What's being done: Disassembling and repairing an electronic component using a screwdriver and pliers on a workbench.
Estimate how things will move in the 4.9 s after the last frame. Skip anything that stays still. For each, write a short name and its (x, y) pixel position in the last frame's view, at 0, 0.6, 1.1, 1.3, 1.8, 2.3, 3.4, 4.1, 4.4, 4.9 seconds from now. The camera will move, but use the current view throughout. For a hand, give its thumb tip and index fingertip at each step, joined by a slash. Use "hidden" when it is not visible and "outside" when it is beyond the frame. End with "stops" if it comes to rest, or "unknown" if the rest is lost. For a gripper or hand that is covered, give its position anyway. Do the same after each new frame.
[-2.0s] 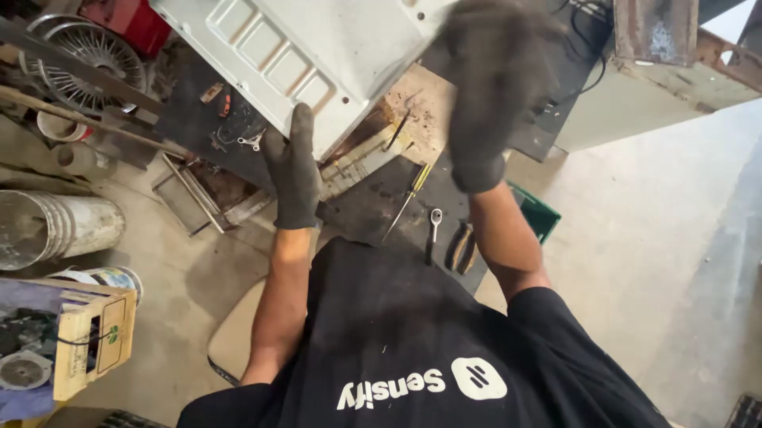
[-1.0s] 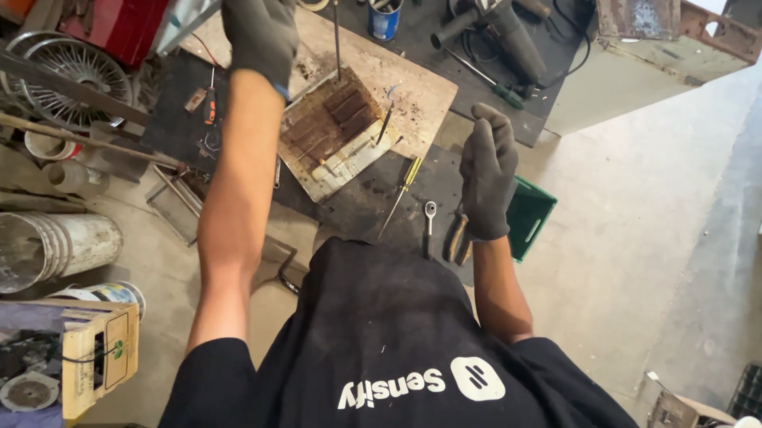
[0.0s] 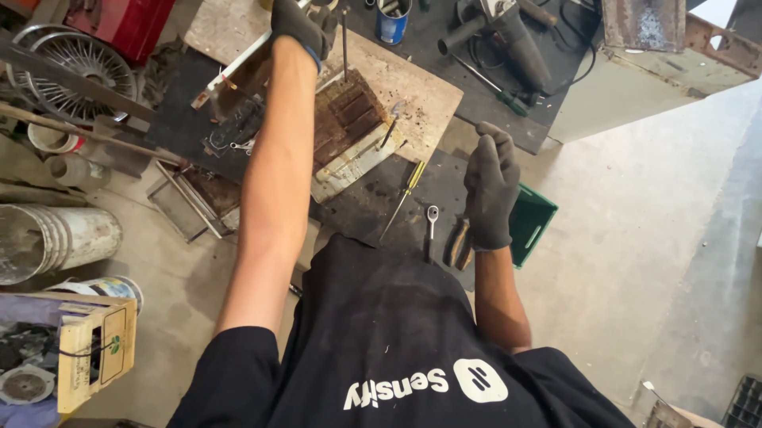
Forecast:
thin wire with blue connector: (396, 111) (396, 111) (377, 112) (340, 135) (322, 66) (268, 75) (278, 111) (304, 109) (291, 118) (302, 117)
right hand: (487, 140)/(480, 130) (469, 129)/(464, 123) (396, 113)/(380, 100) (343, 142)/(333, 124) (378, 150)/(372, 128) (359, 166)/(350, 152) (350, 179)/(342, 164) (320, 172)/(318, 166) (320, 171)/(318, 165) (335, 180)/(328, 175)

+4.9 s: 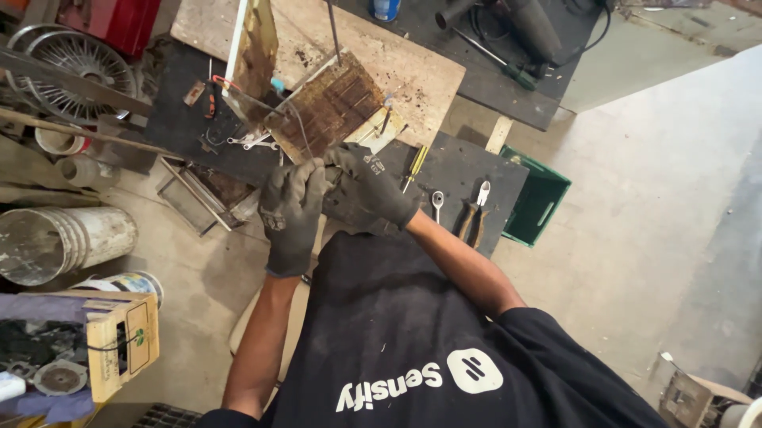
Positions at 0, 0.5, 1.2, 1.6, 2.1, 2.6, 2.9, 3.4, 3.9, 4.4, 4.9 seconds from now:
long yellow-handled screwdriver: (411, 177) (411, 177) (411, 177) (411, 177) (411, 177) (411, 177) (411, 177) (411, 177) (429, 181) (296, 92) (257, 84)
left hand: (320, 169)/(318, 161) (331, 177)/(320, 161) (196, 100)/(198, 90) (149, 53)/(160, 46) (123, 27)/(132, 17) (171, 82)/(172, 91) (177, 114)/(173, 100) (195, 146)/(191, 138) (165, 87)/(174, 82) (165, 56)/(193, 57) (191, 61)/(197, 62)
right hand: (336, 176)/(330, 170) (323, 173)/(322, 163) (443, 190)/(447, 193) (410, 225)/(413, 230) (311, 200)/(320, 196) (309, 200)/(338, 209) (324, 208)/(346, 214) (348, 204)/(369, 209) (399, 199)/(405, 201) (227, 88)/(226, 87) (189, 56)/(187, 56)

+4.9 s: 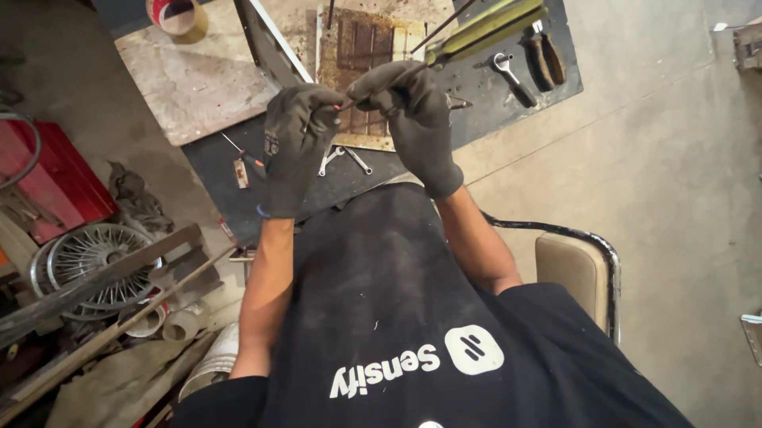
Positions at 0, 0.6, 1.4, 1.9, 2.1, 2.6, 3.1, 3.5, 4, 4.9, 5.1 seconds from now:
long yellow-handled screwdriver: (435, 56) (402, 67) (402, 68) (376, 81) (368, 83) (424, 41) (421, 27) (417, 30) (381, 40) (403, 27) (419, 34)
right hand: (373, 85)/(364, 89) (355, 93)/(351, 98) (364, 91)/(345, 96) (350, 101)/(342, 103) (347, 108)/(343, 103) (367, 72)/(366, 70) (379, 58)/(382, 53) (377, 55)/(381, 53) (353, 73)/(355, 85) (379, 70)/(368, 44) (382, 70)/(380, 52)

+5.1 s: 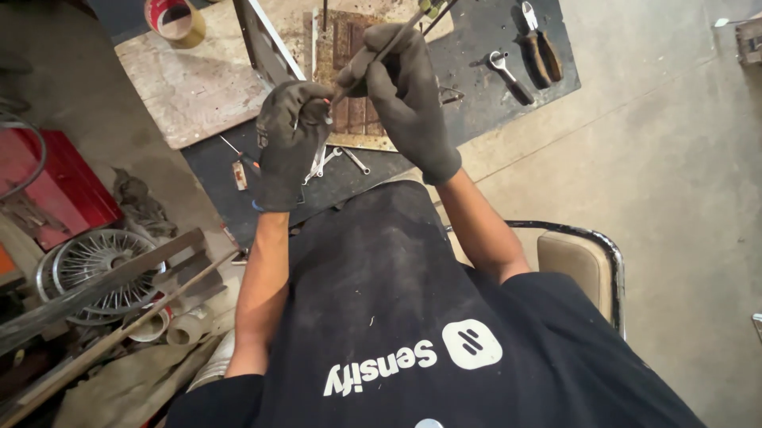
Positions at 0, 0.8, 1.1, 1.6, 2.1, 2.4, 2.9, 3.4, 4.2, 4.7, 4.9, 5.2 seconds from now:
long yellow-handled screwdriver: (407, 27) (406, 25) (409, 28) (377, 18) (358, 34) (351, 86) (295, 112) hidden hidden hidden (310, 78) (305, 52)
left hand: (318, 96)/(327, 94) (319, 96)/(326, 92) (318, 95)/(327, 92) (322, 94)/(328, 95) (337, 114)/(327, 94) (350, 102)/(353, 100) (354, 102)/(354, 100) (347, 107)/(334, 100) (349, 105)/(333, 113) (347, 109)/(335, 113) (344, 103)/(338, 112) (333, 103)/(314, 125)
right hand: (369, 62)/(366, 44) (373, 60)/(369, 42) (374, 59)/(371, 43) (345, 73)/(337, 65) (330, 97)/(328, 93) (322, 119)/(315, 26) (345, 65)/(379, 108) (312, 34)/(318, 110) (255, 11)/(325, 64) outside/(266, 55) outside/(292, 47) outside/(274, 51)

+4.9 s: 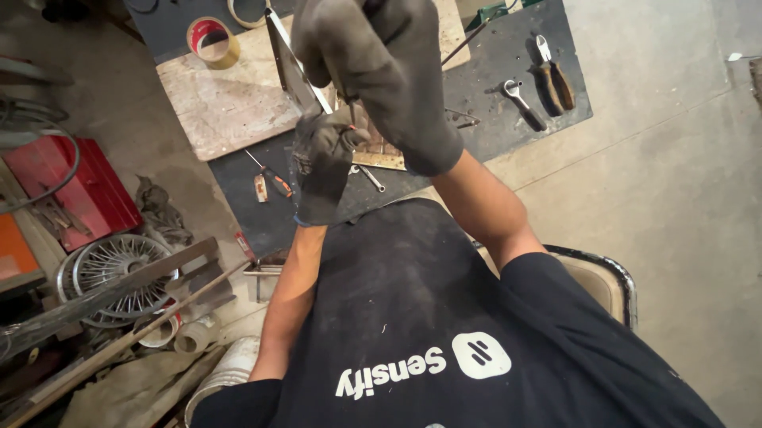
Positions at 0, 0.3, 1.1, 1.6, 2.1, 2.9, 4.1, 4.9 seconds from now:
long yellow-handled screwdriver: (350, 107) (347, 86) (485, 145) (444, 208) (412, 171) (407, 178) (435, 163) (439, 120)
left hand: (365, 124)/(359, 132) (355, 123)/(336, 144) (348, 164)/(345, 155) (376, 190)/(380, 190) (368, 131)/(367, 115) (370, 125)/(374, 126) (374, 114)/(378, 121) (360, 124)/(371, 129)
right hand: (307, 5)/(336, 81) (338, 16)/(319, 83) (629, 110)/(577, 137) (478, 202)/(467, 197) (423, 196)/(419, 172) (426, 198)/(409, 180) (459, 173)/(437, 158) (471, 123)/(454, 118)

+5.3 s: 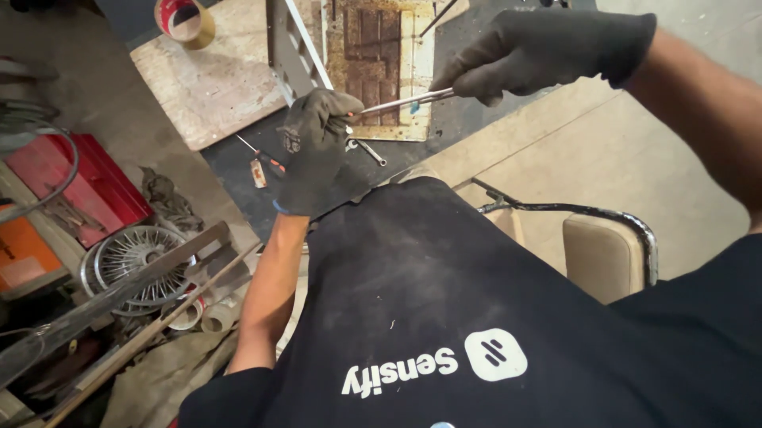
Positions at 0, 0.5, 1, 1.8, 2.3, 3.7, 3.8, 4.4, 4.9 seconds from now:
white ribbed metal panel: (298, 50) (298, 50) (298, 50) (298, 50) (298, 50) (272, 44) (270, 47) (272, 64) (283, 70)
long yellow-handled screwdriver: (429, 96) (436, 104) (432, 103) (529, 91) (467, 59) (468, 68) stops
short red wire: (350, 114) (356, 114) (352, 114) hidden hidden (323, 121) (316, 122) (342, 80) (255, 179)
left hand: (336, 103)/(350, 111) (345, 110)/(349, 114) (344, 105)/(350, 112) (340, 114)/(351, 116) (338, 104)/(342, 111) (312, 112)/(316, 114) (298, 119)/(301, 110) (328, 119)/(323, 108) (242, 202)/(247, 181)
right hand: (459, 93)/(440, 94) (470, 105)/(443, 95) (473, 98)/(442, 87) (506, 104)/(515, 86) (467, 72)/(474, 70) (331, 121)/(327, 107) (331, 120)/(329, 105) (331, 138)/(346, 127) (339, 135)/(356, 127)

